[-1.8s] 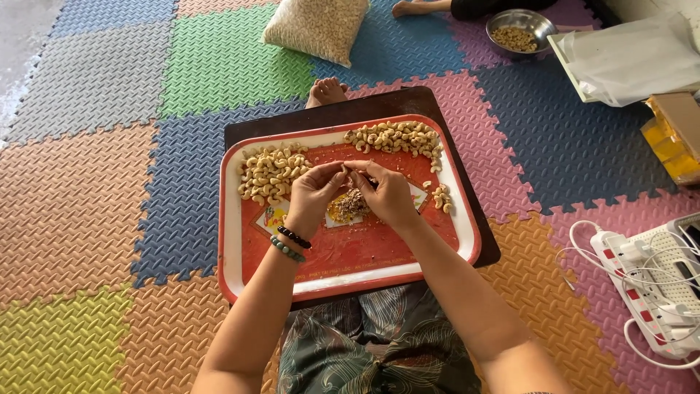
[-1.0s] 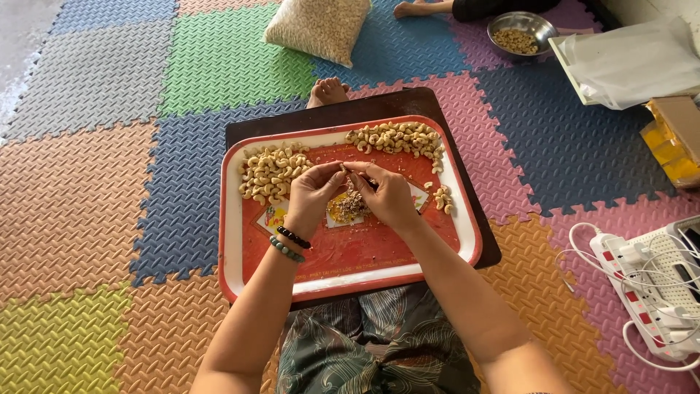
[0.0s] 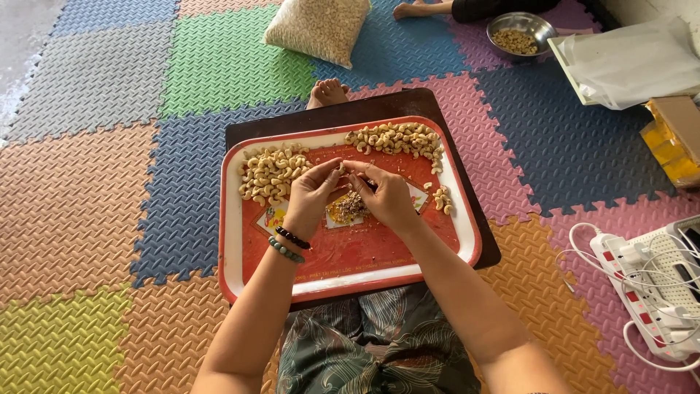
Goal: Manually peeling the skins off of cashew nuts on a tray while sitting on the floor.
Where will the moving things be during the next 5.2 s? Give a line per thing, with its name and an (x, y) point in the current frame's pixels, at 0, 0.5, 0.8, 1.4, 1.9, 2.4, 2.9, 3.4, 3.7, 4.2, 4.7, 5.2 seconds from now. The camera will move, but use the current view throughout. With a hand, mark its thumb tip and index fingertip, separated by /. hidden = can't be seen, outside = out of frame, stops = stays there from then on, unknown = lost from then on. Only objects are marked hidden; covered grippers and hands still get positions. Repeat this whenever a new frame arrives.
cashew nut: hidden hidden hidden hidden hidden hidden (366, 174) (348, 169) stops
small dark peeling knife: (367, 181) (369, 181) (370, 179) (369, 178) (368, 181) (438, 173) (381, 173) (379, 182) stops
left hand: (336, 172)/(338, 159) (339, 173)/(340, 162) (336, 171)/(340, 160) (332, 168)/(341, 161) (340, 172)/(342, 164) (293, 154)/(284, 138) (354, 184)/(357, 173) (342, 174)/(343, 167) (345, 174)/(344, 167) stops
right hand: (348, 177)/(343, 164) (351, 176)/(346, 166) (352, 175)/(346, 163) (351, 175)/(346, 161) (350, 177)/(342, 165) (429, 188)/(422, 163) (366, 181)/(360, 149) (360, 176)/(353, 164) (357, 180)/(350, 170) stops

